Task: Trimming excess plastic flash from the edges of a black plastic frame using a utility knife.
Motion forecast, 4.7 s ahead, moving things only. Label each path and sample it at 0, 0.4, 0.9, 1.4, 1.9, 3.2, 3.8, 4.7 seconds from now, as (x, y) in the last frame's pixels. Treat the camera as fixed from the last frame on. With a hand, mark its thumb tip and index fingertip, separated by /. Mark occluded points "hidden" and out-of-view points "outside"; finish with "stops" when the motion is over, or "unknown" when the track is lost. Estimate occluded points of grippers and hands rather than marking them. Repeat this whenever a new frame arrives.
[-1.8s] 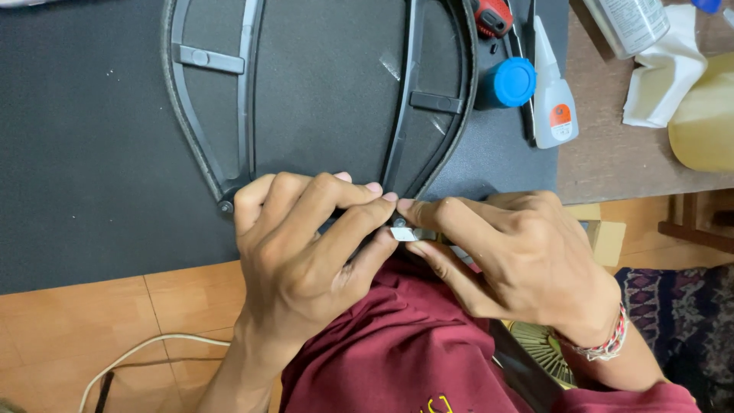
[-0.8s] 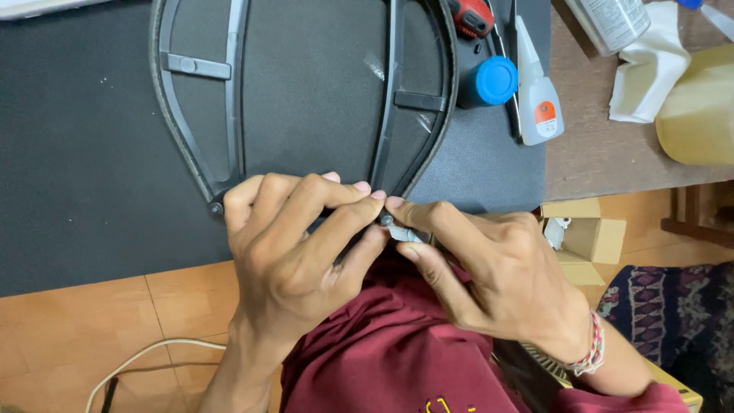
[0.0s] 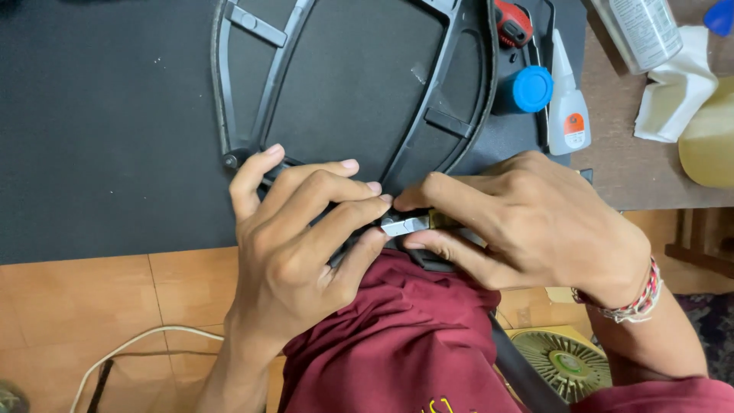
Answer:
black plastic frame: (356, 67) (358, 73) (364, 80) (367, 82) (348, 67) (325, 67) stops
utility knife: (427, 220) (423, 224) (407, 226) (407, 235) (462, 235) (426, 211) (426, 211) (432, 214)
left hand: (380, 213)/(386, 210) (381, 209)/(388, 211) (391, 208)/(389, 210) (388, 213)/(397, 213) (397, 207)/(404, 206) (402, 198)/(403, 181) stops
right hand: (415, 241)/(419, 202) (416, 237)/(442, 220) (411, 228)/(440, 219) (404, 247)/(409, 218) (444, 248)/(425, 212) (426, 217)/(442, 248) (424, 214)/(445, 247) (430, 219)/(456, 247)

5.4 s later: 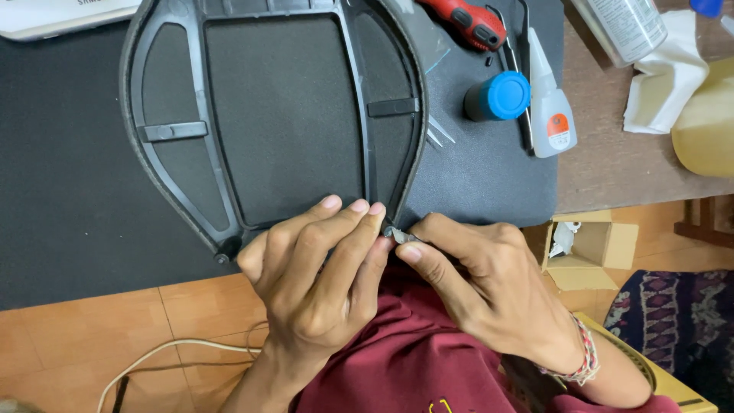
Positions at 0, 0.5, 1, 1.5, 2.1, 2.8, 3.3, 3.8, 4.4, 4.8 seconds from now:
utility knife: (412, 240) (413, 242) (407, 230) (410, 242) (405, 237) (406, 237) (408, 243) (405, 238) (414, 250) (418, 254)
right hand: (406, 248)/(435, 272) (406, 250)/(436, 274) (407, 238)/(436, 267) (407, 250)/(431, 271) (403, 244)/(444, 268) (401, 245)/(436, 273) (405, 251)/(434, 274) (401, 246)/(431, 271) (407, 254)/(441, 277) (397, 261)/(424, 277)

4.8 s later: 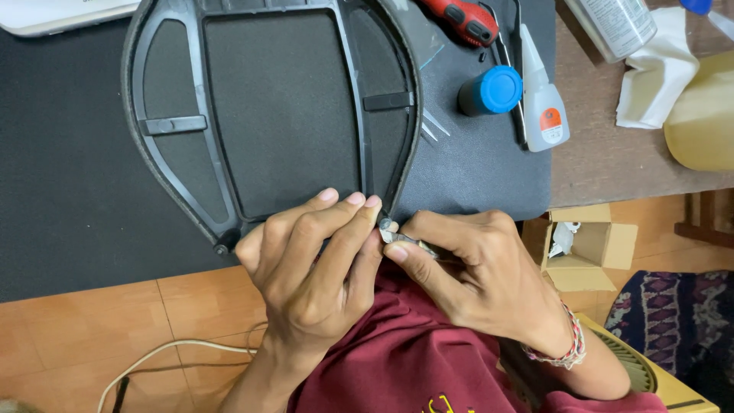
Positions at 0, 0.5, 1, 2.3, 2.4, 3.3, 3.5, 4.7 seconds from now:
black plastic frame: (283, 98) (285, 99) (285, 100) (276, 107) (272, 113) (223, 137) (219, 131) (243, 117)
utility knife: (413, 243) (412, 239) (410, 238) (409, 234) (412, 233) (383, 299) (386, 292) (461, 243)
left hand: (367, 216)/(377, 203) (374, 220)/(376, 203) (374, 220)/(380, 204) (377, 229)/(375, 217) (376, 237)/(370, 223) (314, 320)/(332, 284) (313, 324)/(338, 279) (370, 253)/(360, 244)
right hand: (392, 249)/(419, 267) (399, 245)/(424, 267) (402, 243)/(427, 265) (416, 240)/(439, 273) (423, 240)/(436, 269) (370, 320)/(398, 324) (374, 317)/(417, 318) (445, 254)/(422, 197)

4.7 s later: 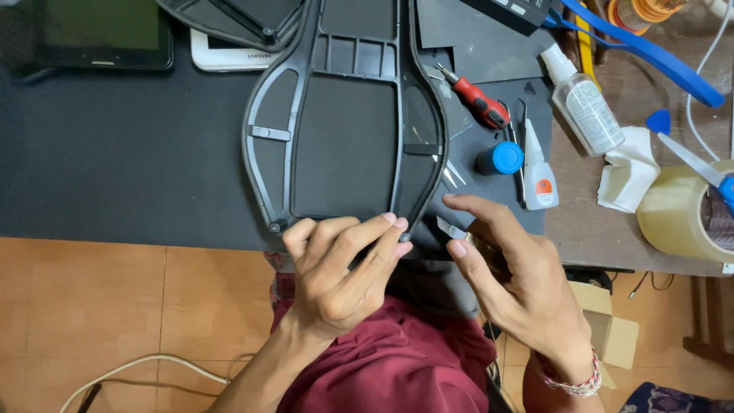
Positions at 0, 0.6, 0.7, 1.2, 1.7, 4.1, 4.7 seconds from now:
black plastic frame: (347, 128) (342, 111) (339, 112) (330, 122) (347, 131) (364, 160) (371, 112)
utility knife: (470, 240) (439, 214) (438, 242) (446, 271) (474, 268) (473, 224) (449, 227)
left hand: (406, 234)/(401, 225) (385, 239)/(379, 224) (377, 240)/(373, 223) (371, 238)/(368, 231) (392, 236)/(389, 232) outside (411, 206)/(421, 196)
right hand: (457, 246)/(447, 204) (447, 224)/(427, 167) (441, 244)/(412, 214) (427, 269)/(417, 206) (429, 253)/(440, 261) (481, 233)/(459, 216) (446, 238)/(436, 219)

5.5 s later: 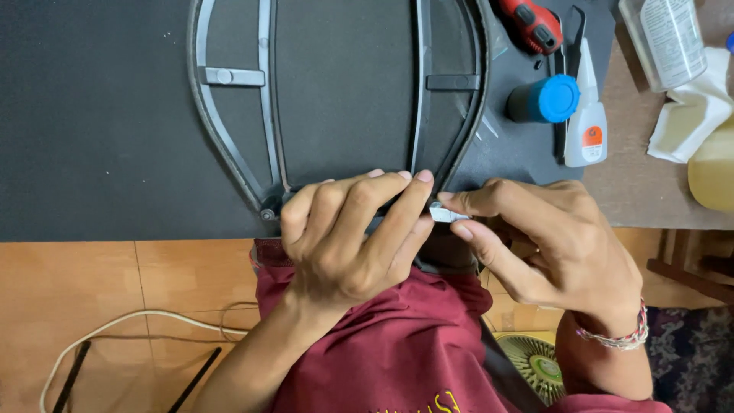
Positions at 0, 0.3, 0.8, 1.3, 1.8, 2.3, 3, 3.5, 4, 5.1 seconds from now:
black plastic frame: (344, 67) (346, 74) (364, 72) (354, 67) (331, 63) (328, 68) (353, 72) (359, 70) (352, 75) (348, 95)
utility knife: (459, 217) (461, 218) (459, 218) (475, 219) (443, 224) (437, 216) (465, 234) (470, 230) (466, 229) (456, 222)
left hand: (419, 193)/(426, 177) (421, 194)/(428, 179) (429, 197)/(434, 177) (433, 202)/(431, 181) (417, 195)/(426, 177) (415, 183)/(425, 172) (427, 197)/(437, 171) (433, 191)/(439, 172) (429, 188)/(439, 173) (438, 211)/(441, 178)
right hand: (459, 227)/(454, 210) (460, 227)/(457, 211) (466, 228)/(476, 222) (473, 229)/(444, 195) (449, 238)/(450, 184) (438, 236)/(446, 183) (453, 239)/(456, 190) (461, 237)/(457, 189) (458, 235)/(459, 189) (440, 238)/(436, 204)

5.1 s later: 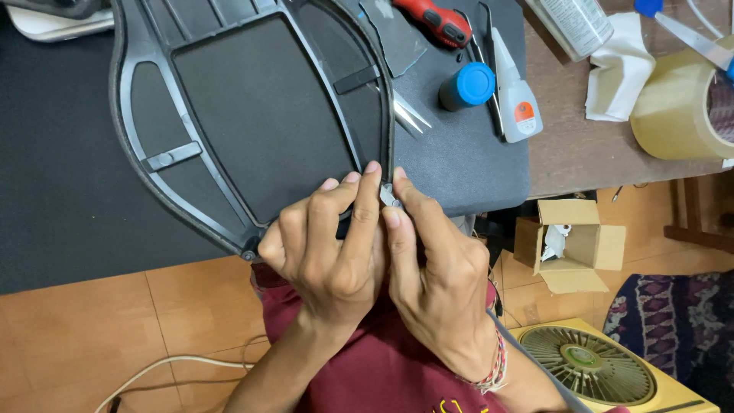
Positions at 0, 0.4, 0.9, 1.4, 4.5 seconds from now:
left hand: (368, 192)/(374, 166) (362, 185)/(376, 167) (370, 177)/(377, 168) (369, 193)/(377, 164) unknown
right hand: (379, 218)/(375, 190) (396, 221)/(383, 198) (411, 206)/(395, 171) (395, 216)/(395, 167) (397, 210)/(380, 194)

